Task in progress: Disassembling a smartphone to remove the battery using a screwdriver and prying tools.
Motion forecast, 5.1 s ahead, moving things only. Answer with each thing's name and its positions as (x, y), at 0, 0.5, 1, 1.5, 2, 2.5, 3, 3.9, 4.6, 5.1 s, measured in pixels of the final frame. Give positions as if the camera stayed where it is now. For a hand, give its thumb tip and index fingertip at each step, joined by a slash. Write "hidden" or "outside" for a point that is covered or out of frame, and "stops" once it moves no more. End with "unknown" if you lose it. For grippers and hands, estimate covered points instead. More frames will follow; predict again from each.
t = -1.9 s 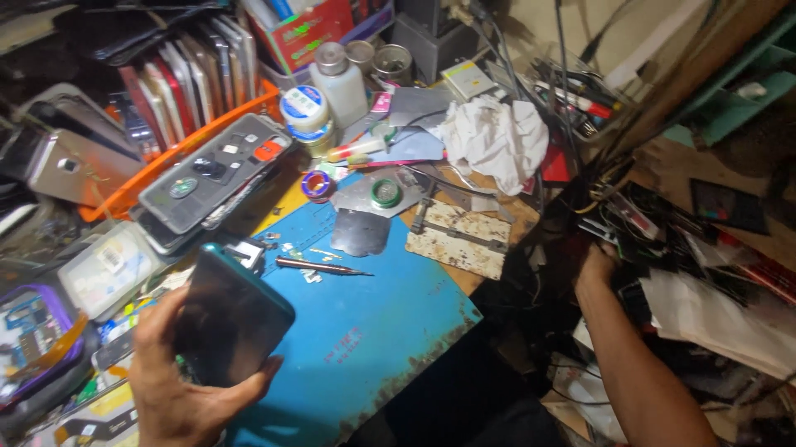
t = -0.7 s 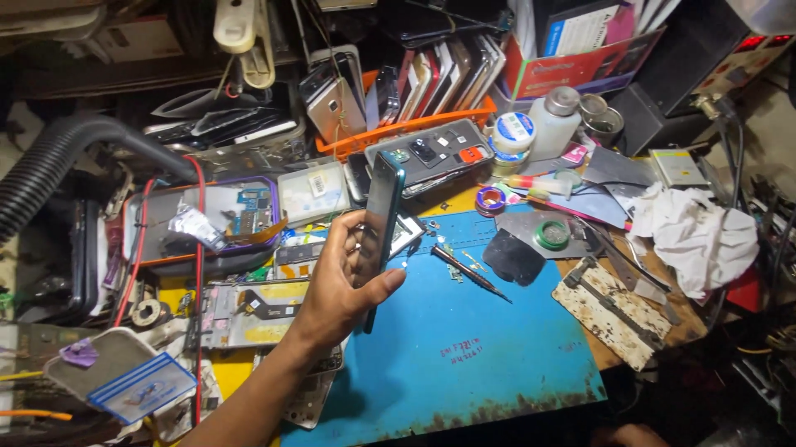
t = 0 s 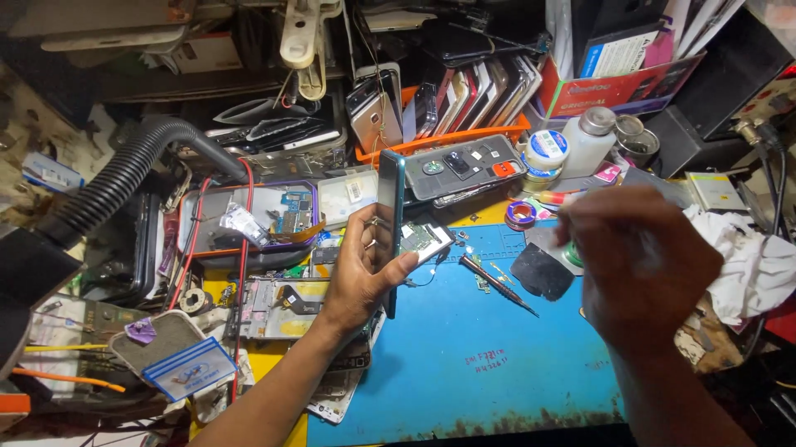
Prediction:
teal smartphone: (391, 230) (390, 229) (390, 226) (387, 223) (390, 221) (391, 222) (392, 222) (393, 222) (395, 224) (422, 249)
left hand: (412, 260)/(385, 206) (414, 258)/(387, 206) (413, 250)/(386, 199) (415, 250)/(384, 199) (416, 257)/(381, 204) (421, 257)/(379, 201) (421, 260)/(378, 204) (422, 259)/(380, 204) (424, 263)/(384, 203) (407, 241)/(448, 242)
right hand: (578, 204)/(578, 210) (443, 186)/(442, 179) (423, 209)/(422, 196) (424, 217)/(425, 177) (421, 227)/(429, 174) (413, 232)/(424, 181) (418, 231)/(429, 182) (412, 231)/(423, 184) (410, 232)/(427, 169) (432, 211)/(444, 166)

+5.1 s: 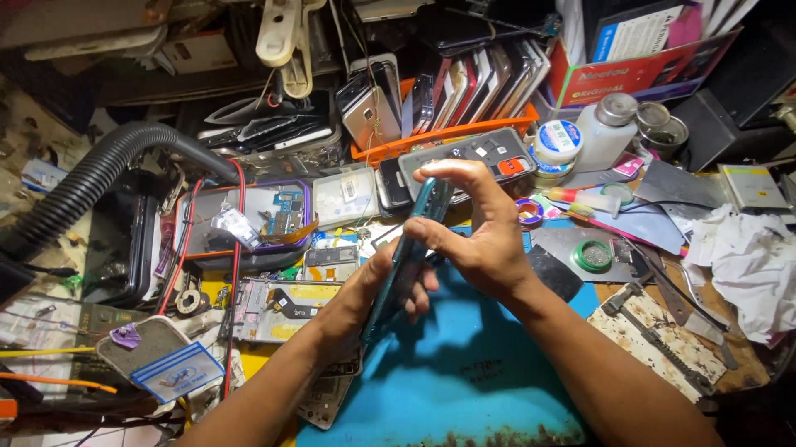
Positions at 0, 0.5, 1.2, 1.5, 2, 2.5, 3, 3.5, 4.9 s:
teal smartphone: (403, 263) (417, 255) (396, 220) (402, 164) (329, 225) (360, 238) (351, 229) (350, 232) (359, 231)
left hand: (383, 256)/(437, 251) (407, 232)/(446, 249) (421, 257)/(357, 184) (342, 211)/(314, 173) (330, 212)/(333, 197) (376, 225)/(329, 180) (382, 230)/(310, 182) (386, 230)/(314, 188) (396, 236)/(323, 191)
right hand: (412, 223)/(425, 173) (424, 202)/(434, 173) (424, 213)/(415, 193) (442, 201)/(445, 162) (371, 309)/(356, 271) (387, 281)/(377, 263) (398, 285)/(387, 263) (397, 279)/(391, 260) (400, 274)/(398, 265)

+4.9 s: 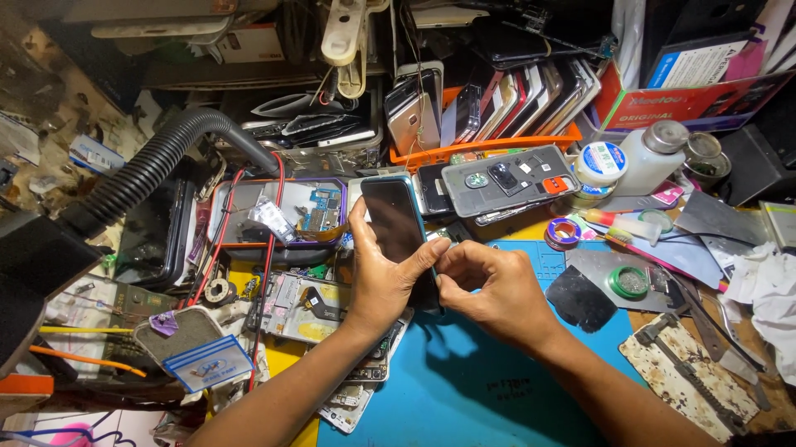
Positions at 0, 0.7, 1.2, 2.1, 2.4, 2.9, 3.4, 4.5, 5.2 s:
teal smartphone: (400, 236) (401, 234) (402, 236) (418, 244) (424, 247) (434, 251) (445, 254) (458, 264) (464, 275)
left hand: (440, 245)/(367, 192) (442, 248)/(367, 194) (441, 250)/(372, 197) (440, 246)/(384, 197) (443, 253)/(385, 197) (468, 275)/(397, 193) (482, 282)/(411, 194) (481, 301)/(428, 200) (494, 313)/(448, 222)
right hand: (438, 283)/(437, 274) (438, 279)/(433, 263) (439, 277)/(433, 264) (451, 261)/(442, 237) (452, 260)/(447, 234) (465, 254)/(464, 192) (484, 242)/(474, 201) (508, 241)/(496, 226) (517, 288)/(490, 251)

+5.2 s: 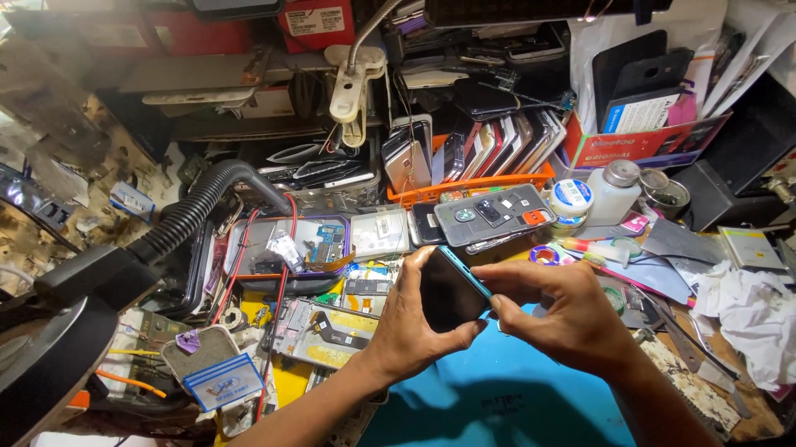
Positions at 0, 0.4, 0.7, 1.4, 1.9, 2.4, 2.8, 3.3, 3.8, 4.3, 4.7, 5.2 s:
teal smartphone: (451, 294) (480, 299) (489, 313) (497, 330) (502, 337) (501, 342) (507, 263) (402, 265) (386, 267) (387, 271) (386, 271) (391, 276)
left hand: (479, 328)/(436, 249) (508, 331)/(478, 248) (518, 351)/(490, 271) (526, 361)/(498, 287) (530, 369)/(503, 296) (544, 383)/(513, 279) (457, 273)/(419, 231) (394, 243)/(398, 247) (386, 255)/(373, 235) (396, 260)/(352, 226) (399, 261)/(343, 222) (420, 271)/(349, 222)
right hand: (497, 303)/(472, 272) (520, 321)/(500, 285) (532, 343)/(513, 314) (539, 360)/(510, 314) (544, 366)/(513, 332) (524, 354)/(502, 305) (553, 306)/(577, 270) (459, 317)/(441, 297) (451, 318)/(438, 304) (454, 326)/(445, 311) (450, 333)/(437, 308) (450, 327)/(436, 314)

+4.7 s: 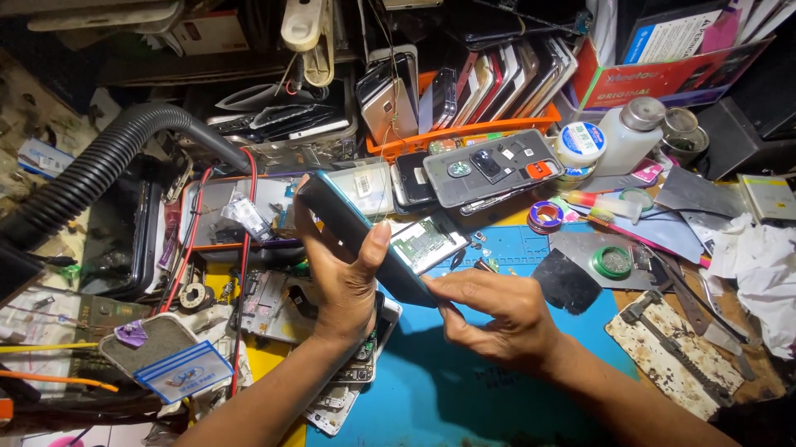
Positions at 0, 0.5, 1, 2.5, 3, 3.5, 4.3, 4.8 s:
teal smartphone: (367, 240) (373, 244) (392, 244) (435, 268) (442, 271) (449, 275) (405, 303) (407, 294)
precision screwdriver: hidden hidden hidden (508, 278) (508, 278) hidden hidden (488, 267)
left hand: (381, 228)/(312, 181) (407, 239)/(320, 181) (417, 245)/(339, 176) (472, 298)/(394, 189) (476, 303)/(404, 191) (482, 308)/(410, 194) (377, 220)/(468, 267) (388, 228)/(456, 254)
right hand: (443, 306)/(428, 281) (443, 300)/(427, 287) (450, 291)/(434, 267) (473, 266)/(465, 241) (486, 264)/(480, 225) (492, 261)/(485, 229) (476, 238)/(471, 236) (501, 281)/(505, 270)

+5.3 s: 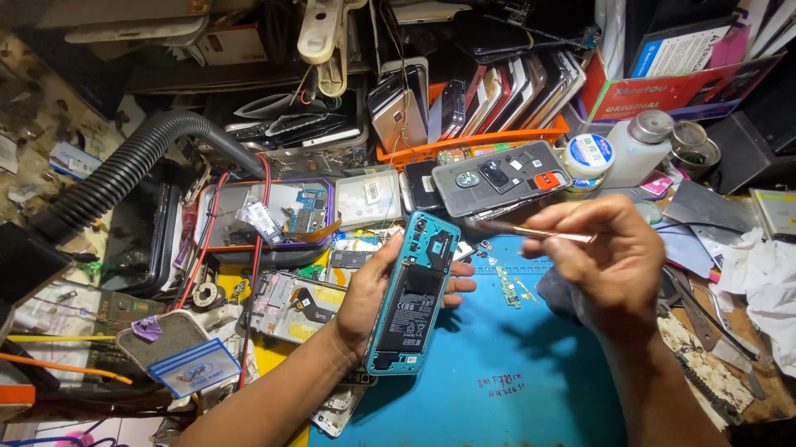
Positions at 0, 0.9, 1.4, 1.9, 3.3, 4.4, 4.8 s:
precision screwdriver: (537, 232) (451, 226) (473, 253) (472, 257) (473, 262) (469, 263) (463, 262)
left hand: (398, 232)/(463, 257) (387, 224)/(452, 246) (391, 228)/(450, 246) (393, 227)/(450, 249) (405, 241)/(446, 265) (409, 243)/(437, 256) (410, 244)/(436, 249)
right hand: (548, 244)/(566, 231) (469, 230)/(451, 224) (458, 253)/(455, 241) (451, 257)/(451, 249) (455, 269)/(460, 257) (446, 272)/(475, 262) (457, 257)/(487, 271)

